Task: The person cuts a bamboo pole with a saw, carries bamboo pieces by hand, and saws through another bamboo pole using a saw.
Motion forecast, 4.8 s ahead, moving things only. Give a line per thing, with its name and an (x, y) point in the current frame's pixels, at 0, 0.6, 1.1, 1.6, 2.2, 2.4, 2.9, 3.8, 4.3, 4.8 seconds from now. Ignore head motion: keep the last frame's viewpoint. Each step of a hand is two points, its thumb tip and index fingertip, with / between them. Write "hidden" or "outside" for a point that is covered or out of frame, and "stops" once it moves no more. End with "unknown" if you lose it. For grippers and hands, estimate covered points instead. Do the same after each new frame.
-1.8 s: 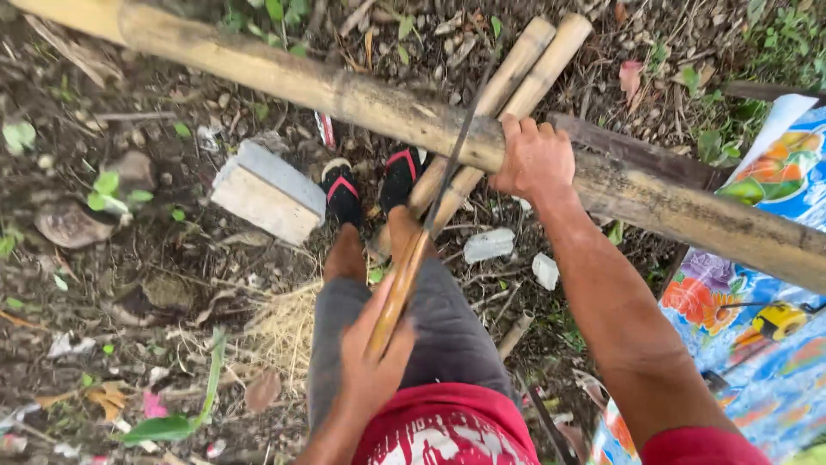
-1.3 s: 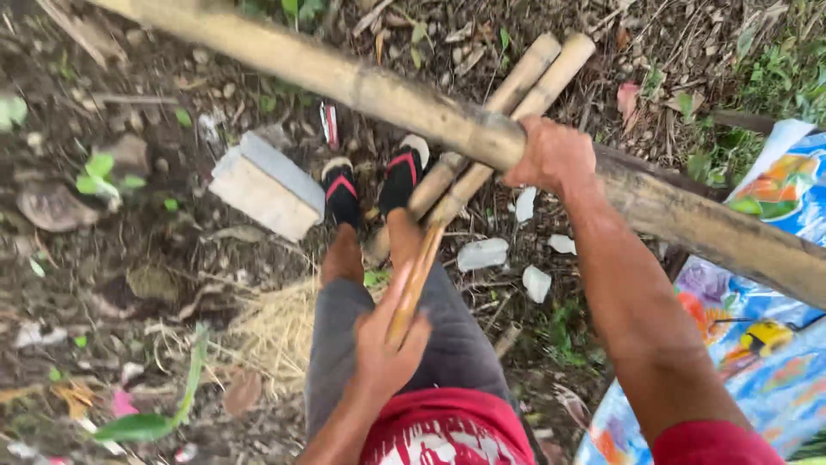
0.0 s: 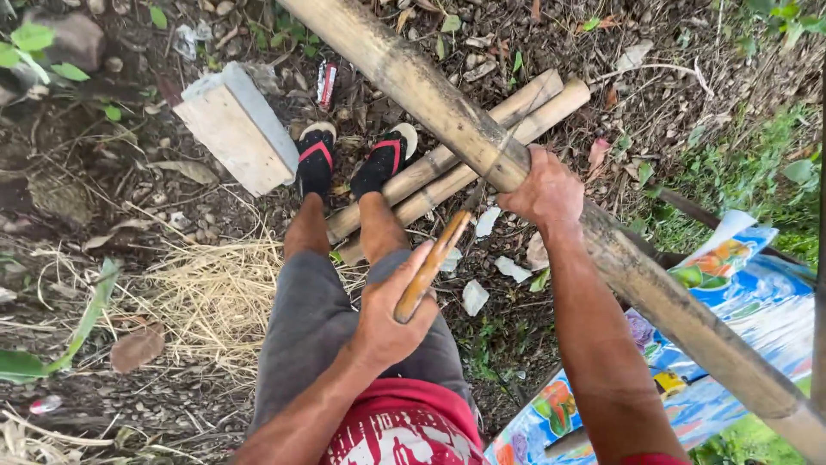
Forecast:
hand saw with wooden handle: (474, 201) (449, 248) (487, 197) (511, 166) (492, 191) (453, 246) (454, 242) (513, 154) (513, 148) (526, 139)
long bamboo pole: (523, 177) (512, 170) (512, 166) (513, 166) (509, 163) (509, 165) (509, 164) (515, 165) (516, 167) (509, 158)
left hand: (429, 296)/(427, 243) (402, 350)/(399, 296) (437, 292)/(435, 240) (467, 250)/(467, 199) (443, 289)/(440, 240) (414, 331)/(412, 277) (414, 330)/(409, 279) (468, 228)/(474, 180) (470, 218)/(474, 172) (495, 211)/(491, 162)

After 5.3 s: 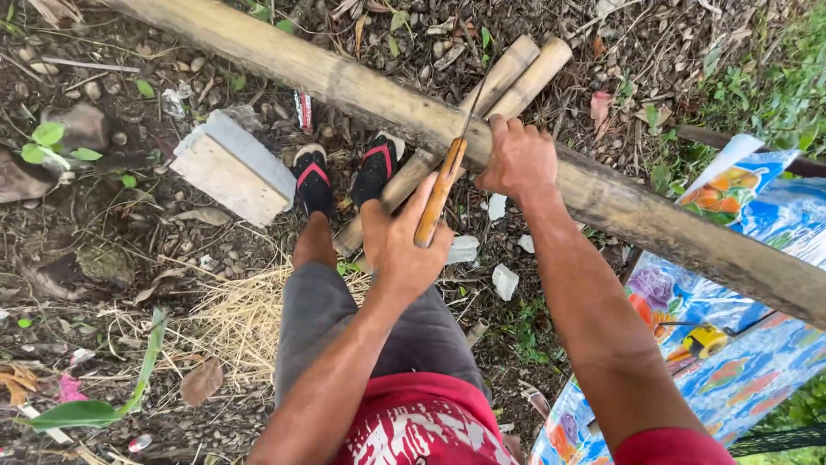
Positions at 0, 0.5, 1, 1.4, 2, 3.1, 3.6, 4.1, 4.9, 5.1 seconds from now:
hand saw with wooden handle: (462, 137) (415, 236) (451, 135) (424, 219) (460, 122) (411, 232) (455, 127) (454, 120) (459, 113) (460, 117)
left hand: (438, 230)/(427, 176) (382, 351)/(368, 300) (425, 241)/(410, 194) (397, 318)/(384, 268) (440, 214)/(422, 166) (380, 330)/(368, 283) (431, 216)/(416, 166) (433, 213)/(418, 166) (440, 192)/(428, 144) (438, 205)/(427, 158)

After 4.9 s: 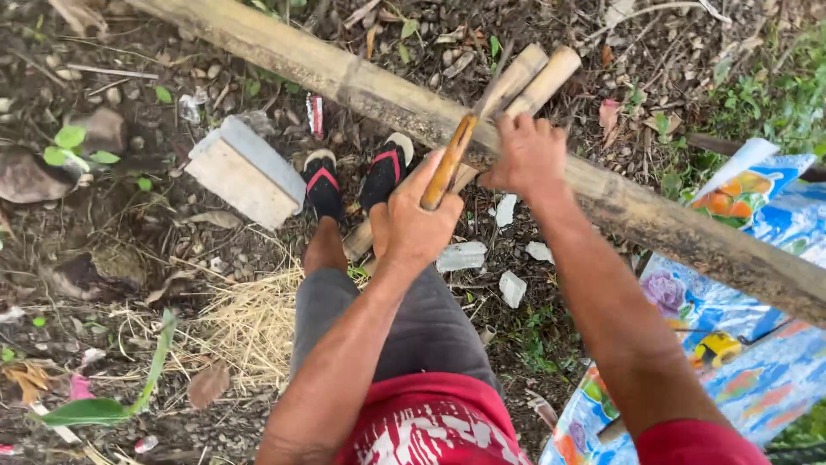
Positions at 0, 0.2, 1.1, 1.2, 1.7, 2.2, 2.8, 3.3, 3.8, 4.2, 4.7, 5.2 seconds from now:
hand saw with wooden handle: (472, 118) (473, 121) (468, 139) (443, 188) (487, 111) (434, 215) (466, 104) (474, 92) (472, 133) (441, 188) (469, 131) (461, 138)
left hand: (451, 194)/(440, 147) (449, 207)/(439, 160) (440, 228)/(429, 175) (409, 297)/(400, 246) (470, 176)/(457, 129) (406, 315)/(392, 264) (444, 178)/(427, 135) (452, 153)/(444, 109) (452, 210)/(442, 161) (409, 281)/(399, 232) (442, 217)/(436, 173) (433, 235)/(427, 186)
right hand: (486, 187)/(509, 119) (483, 181)/(505, 115) (486, 181)/(506, 126) (488, 172)/(507, 122) (489, 185)/(512, 130) (494, 170)/(508, 127) (483, 179)/(503, 122) (483, 170)/(503, 122) (495, 182)/(507, 132) (491, 184)/(505, 130) (480, 179)/(505, 129) (488, 170)/(504, 128)

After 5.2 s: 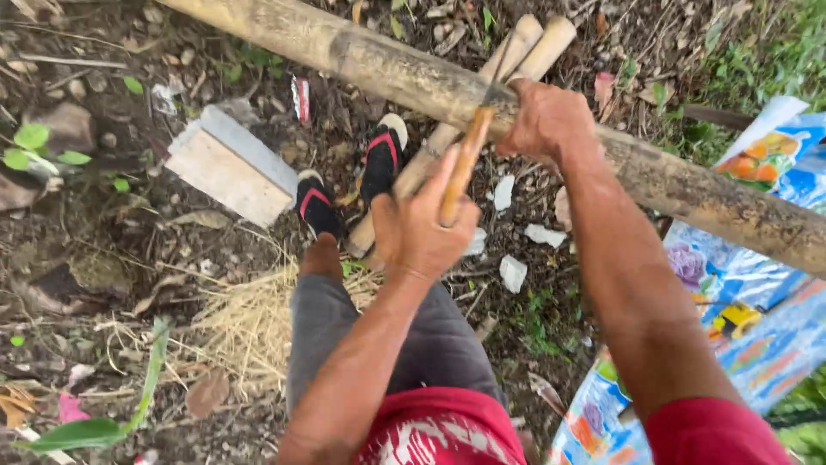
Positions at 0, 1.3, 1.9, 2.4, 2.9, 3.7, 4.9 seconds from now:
hand saw with wooden handle: (487, 107) (482, 102) (487, 136) (429, 227) (418, 242) (450, 184) (462, 205)
long bamboo pole: (488, 111) (489, 115) (466, 131) (464, 133) (462, 126) (458, 134) (460, 136)
left hand: (460, 217)/(450, 164) (463, 205)/(447, 157) (455, 228)/(448, 176) (392, 333)/(382, 284) (382, 337)/(371, 291) (415, 265)/(407, 222) (439, 300)/(426, 257)
right hand: (505, 145)/(518, 100) (517, 172)/(513, 113) (497, 176)/(517, 123) (503, 182)/(516, 141) (511, 175)/(508, 131) (496, 184)/(517, 143) (499, 139)/(533, 138)

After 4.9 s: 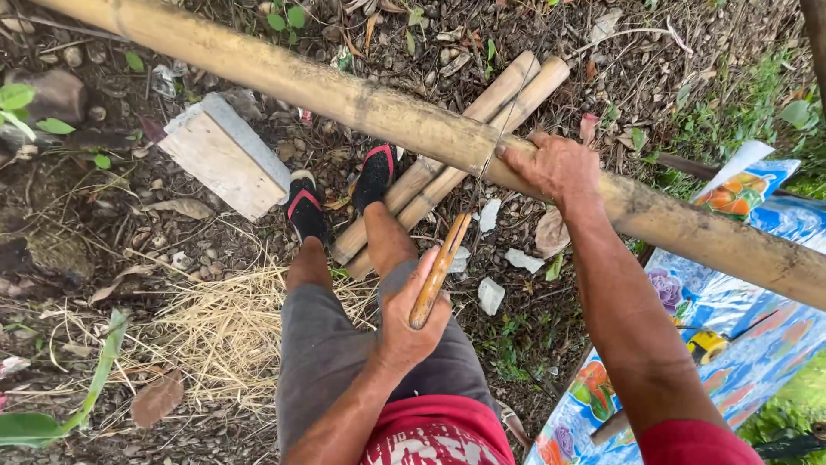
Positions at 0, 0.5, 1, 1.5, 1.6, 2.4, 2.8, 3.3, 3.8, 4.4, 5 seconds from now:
hand saw with wooden handle: (471, 201) (491, 161) (492, 148) (479, 188) (468, 209) (449, 222) (450, 233) (461, 219) (478, 200) (435, 259) (455, 212)
left hand: (440, 295)/(431, 250) (463, 256)/(454, 213) (460, 236)/(453, 191) (446, 276)/(440, 230) (431, 304)/(421, 259) (428, 294)/(420, 250) (419, 314)/(409, 268) (429, 309)/(420, 262) (443, 290)/(435, 243) (401, 356)/(393, 307) (423, 307)/(411, 259)
right hand: (504, 148)/(533, 153) (501, 156)/(531, 152) (499, 159)/(536, 148) (507, 197)/(530, 142) (508, 196)/(530, 140) (509, 192)/(536, 138) (510, 193)/(534, 146) (510, 195)/(536, 146) (518, 185)/(538, 143) (506, 196)/(532, 145) (511, 187)/(533, 150)

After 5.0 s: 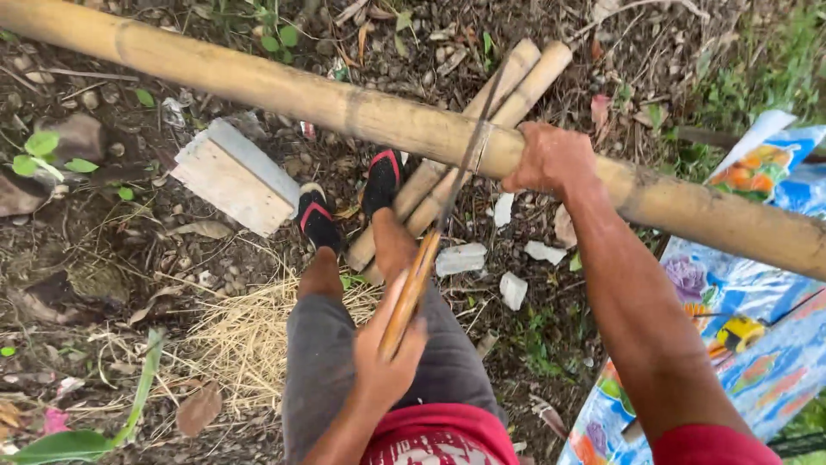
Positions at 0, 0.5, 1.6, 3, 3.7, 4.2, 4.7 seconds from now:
hand saw with wooden handle: (443, 218) (439, 246) (472, 154) (430, 244) (418, 281) (447, 231) (456, 201)
left hand: (418, 316)/(401, 270) (410, 353)/(397, 304) (449, 250)/(434, 203) (403, 353)/(387, 303) (389, 384)/(376, 333) (417, 323)/(407, 275) (425, 297)/(416, 250)
right hand: (505, 184)/(526, 143) (510, 185)/(530, 145) (506, 184)/(531, 145) (497, 191)/(524, 149) (493, 200)/(523, 150) (502, 193)/(523, 157) (496, 192)/(524, 144)

